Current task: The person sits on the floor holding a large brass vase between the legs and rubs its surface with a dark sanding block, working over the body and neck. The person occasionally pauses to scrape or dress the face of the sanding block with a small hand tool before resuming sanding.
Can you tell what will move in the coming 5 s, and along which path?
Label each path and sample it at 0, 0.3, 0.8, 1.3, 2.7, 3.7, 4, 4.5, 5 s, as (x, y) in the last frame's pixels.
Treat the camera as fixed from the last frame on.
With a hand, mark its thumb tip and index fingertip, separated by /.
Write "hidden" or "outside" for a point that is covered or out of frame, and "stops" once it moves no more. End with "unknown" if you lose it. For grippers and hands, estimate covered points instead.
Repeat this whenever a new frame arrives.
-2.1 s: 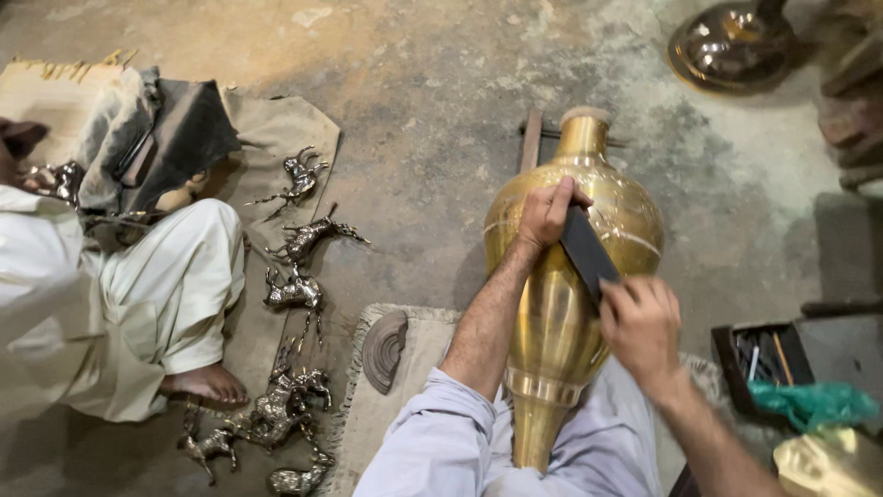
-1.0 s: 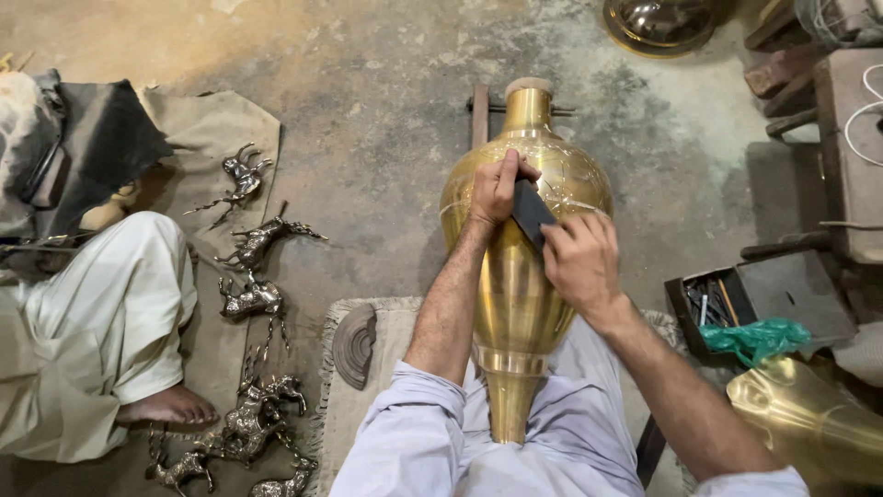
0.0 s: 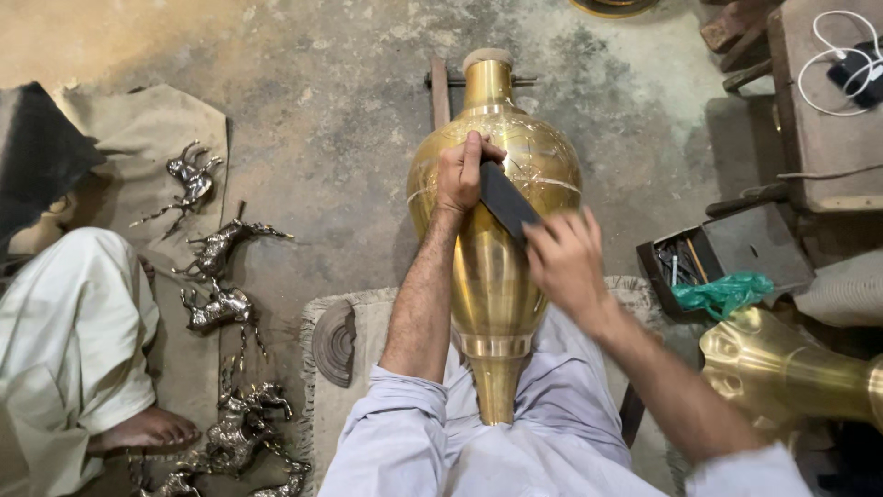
right hand: (530, 240)/(526, 222) (520, 226)/(516, 213) (521, 227)/(518, 214) (517, 224)/(515, 211) (519, 227)/(516, 213) (527, 233)/(522, 218) (519, 223)/(517, 210) stops

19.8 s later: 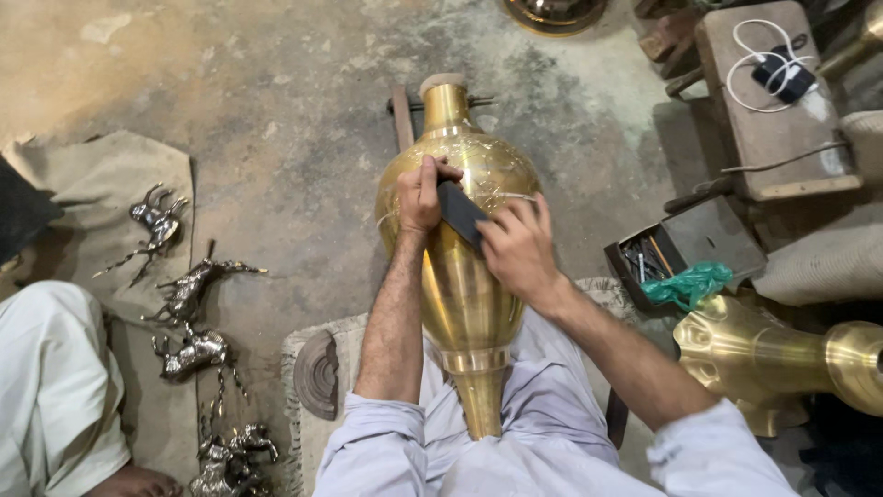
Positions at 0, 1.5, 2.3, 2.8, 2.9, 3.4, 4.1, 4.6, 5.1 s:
dark rectangular sanding block: (462, 214) (459, 352) (490, 434) (488, 445) (489, 450) (473, 430) (493, 450) stops
small thin metal chisel: hidden (515, 377) (569, 458) (578, 464) (576, 466) (573, 467) (587, 476) stops
left hand: (427, 153)/(458, 171) (461, 350)/(467, 322) (552, 464)/(520, 420) (551, 469)/(523, 434) (549, 473)/(523, 434) (511, 427)/(496, 399) (552, 477)/(526, 438) (549, 477)/(528, 440) (548, 474)/(522, 432)
right hand: (488, 244)/(483, 229) (483, 410)/(493, 356) (571, 462)/(550, 446) (564, 473)/(565, 452) (562, 475)/(564, 453) (556, 472)/(558, 454) (576, 479)/(560, 462) (571, 481)/(560, 463) (565, 480)/(557, 462)

